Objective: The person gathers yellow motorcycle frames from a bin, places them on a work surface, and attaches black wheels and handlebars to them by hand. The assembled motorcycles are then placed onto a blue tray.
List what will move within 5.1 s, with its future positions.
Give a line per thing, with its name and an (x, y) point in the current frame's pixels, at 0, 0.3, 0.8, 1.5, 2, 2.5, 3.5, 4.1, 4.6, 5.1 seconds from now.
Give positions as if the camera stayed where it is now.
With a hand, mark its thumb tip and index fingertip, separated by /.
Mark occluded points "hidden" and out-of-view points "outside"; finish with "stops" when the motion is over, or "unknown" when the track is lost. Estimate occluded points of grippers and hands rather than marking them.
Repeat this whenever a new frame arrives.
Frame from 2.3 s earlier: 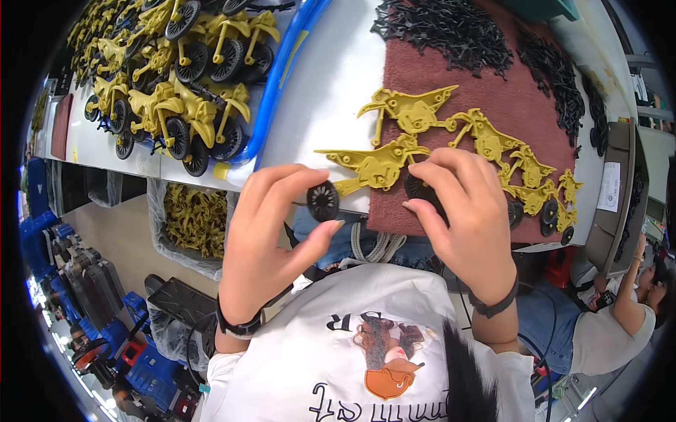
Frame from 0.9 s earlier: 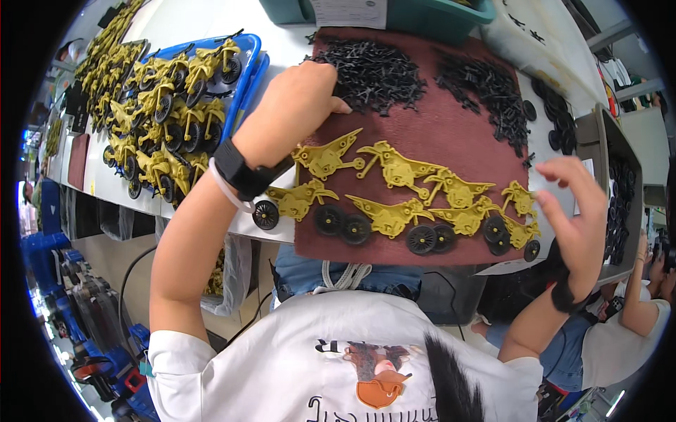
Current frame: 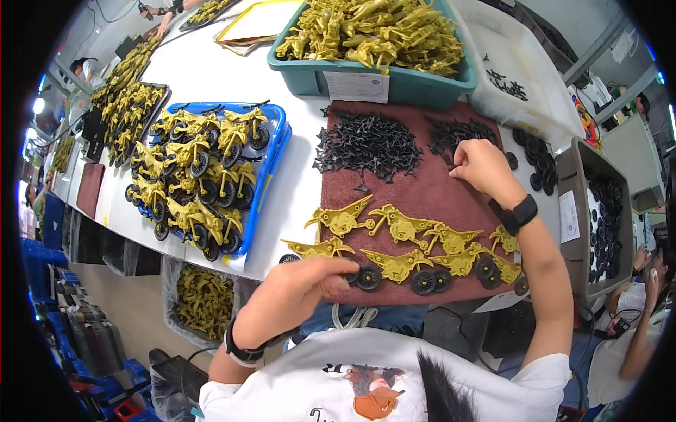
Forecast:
black handlebar: hidden hidden hidden hidden (476, 245) (437, 261) (418, 284) (449, 254) (418, 251) (409, 252)
small black kickstand: hidden (358, 313) hidden hidden (319, 326) (393, 301) (390, 293) hidden hidden hidden
left hand: (331, 274)/(345, 263) (352, 317)/(357, 308) (333, 328)/(336, 320) (316, 332)/(317, 324) (317, 331)/(312, 330) (391, 309)/(374, 311) (384, 300)/(375, 302) (386, 296)/(377, 303) (382, 304)/(379, 306) (381, 305)/(378, 308)
right hand: (455, 173)/(463, 164) (454, 166)/(474, 167) (489, 160)/(492, 150) (516, 153)/(521, 149) (489, 244)/(479, 232) (447, 266)/(441, 252) (427, 294)/(424, 271) (448, 268)/(448, 246) (428, 258)/(420, 247) (426, 248)/(425, 238)

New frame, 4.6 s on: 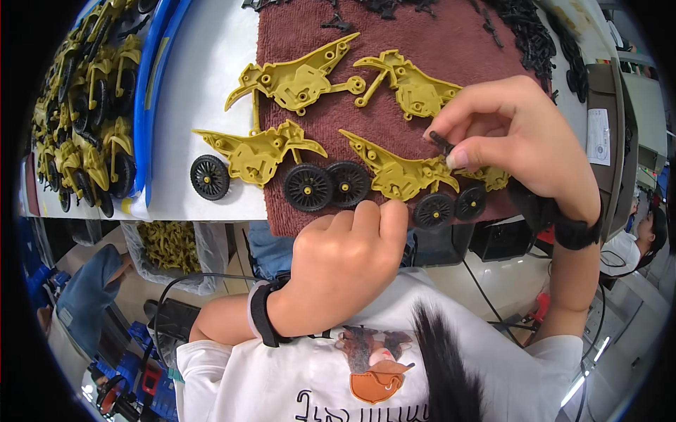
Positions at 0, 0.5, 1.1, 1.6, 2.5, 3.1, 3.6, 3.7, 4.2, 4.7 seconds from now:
yellow motorcycle frame with wheels: (401, 174) (401, 174) (401, 174) (401, 174) (407, 172) (405, 172) (422, 226) (414, 232) (420, 245) (464, 239)
yellow motorcycle half shell: (416, 91) (416, 91) (409, 75) (477, 236) (417, 173) (413, 176) (424, 209) (417, 214) (423, 234) (467, 230)
black handlebar: (441, 141) (425, 142) (430, 133) (430, 133) (432, 133) (428, 137) (502, 221) (495, 224) (510, 239) hidden
left hand: (377, 226)/(375, 233) (377, 228)/(375, 238) (415, 244)/(390, 228) (404, 244)/(417, 152) (383, 208)/(383, 153) (387, 210)/(378, 159) (413, 276)/(392, 192) (407, 275)/(390, 190) (414, 325)/(385, 203) (415, 267)/(401, 208)
right hand: (458, 154)/(442, 133) (449, 136)/(453, 119) (410, 94)/(390, 33) (506, 359)/(496, 254) (435, 186)/(444, 160) (426, 180)/(448, 163) (451, 257)/(483, 170) (444, 271)/(477, 173) (459, 293)/(484, 212) (411, 253)/(431, 202)

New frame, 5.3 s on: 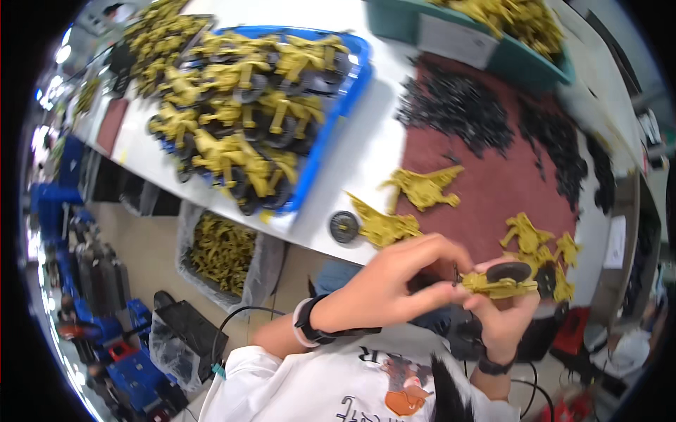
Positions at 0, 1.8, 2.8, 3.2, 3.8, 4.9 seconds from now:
yellow motorcycle frame with wheels: (494, 283) (250, 63) (274, 54) (274, 54) hidden hidden
yellow motorcycle frame with wheels: (537, 258) (497, 263) (511, 240) stops
black handlebar: hidden hidden hidden (551, 239) (497, 265) (501, 229)
left hand: (460, 297)/(462, 268) (236, 72)/(242, 51) (451, 233)/(461, 222) (440, 305)/(433, 303) (449, 279)/(434, 284) (445, 276)/(435, 288)
right hand: (460, 303)/(483, 266) (493, 282)/(505, 259) (521, 162)/(536, 158) (536, 249)/(543, 242) (487, 275)/(495, 262) (504, 247)/(503, 230)

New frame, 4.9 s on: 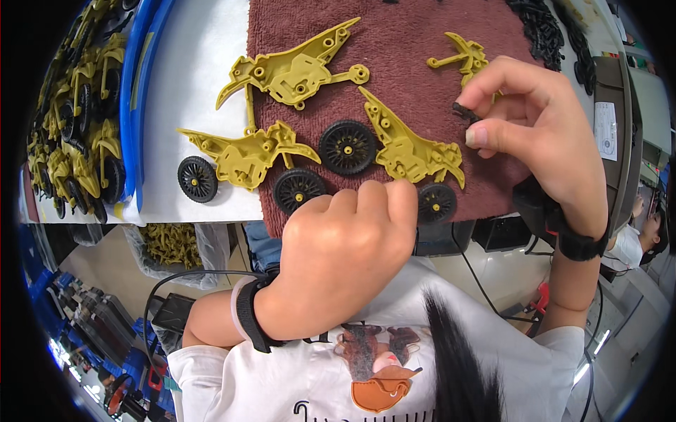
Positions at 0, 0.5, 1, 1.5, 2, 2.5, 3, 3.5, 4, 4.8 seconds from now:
yellow motorcycle frame with wheels: (410, 154) (410, 154) (410, 154) (410, 154) (410, 154) (410, 154) (420, 165) (418, 164) (442, 183) (453, 210)
yellow motorcycle half shell: (472, 63) (472, 63) (472, 63) (480, 76) (567, 107) (481, 150) (434, 159) (426, 161) (447, 187) (455, 196)
black handlebar: (464, 112) (459, 126) (442, 127) (451, 121) (451, 121) (451, 121) (440, 120) (444, 120) (475, 157) (541, 201)
right hand: (472, 140)/(466, 112) (471, 144)/(469, 124) (463, 128)/(463, 110) (468, 82)/(484, 42) (568, 138)/(567, 100) (507, 187)/(513, 150) (440, 183)/(456, 150) (437, 174)/(455, 146) (452, 197)/(497, 119) (506, 254)/(517, 170)

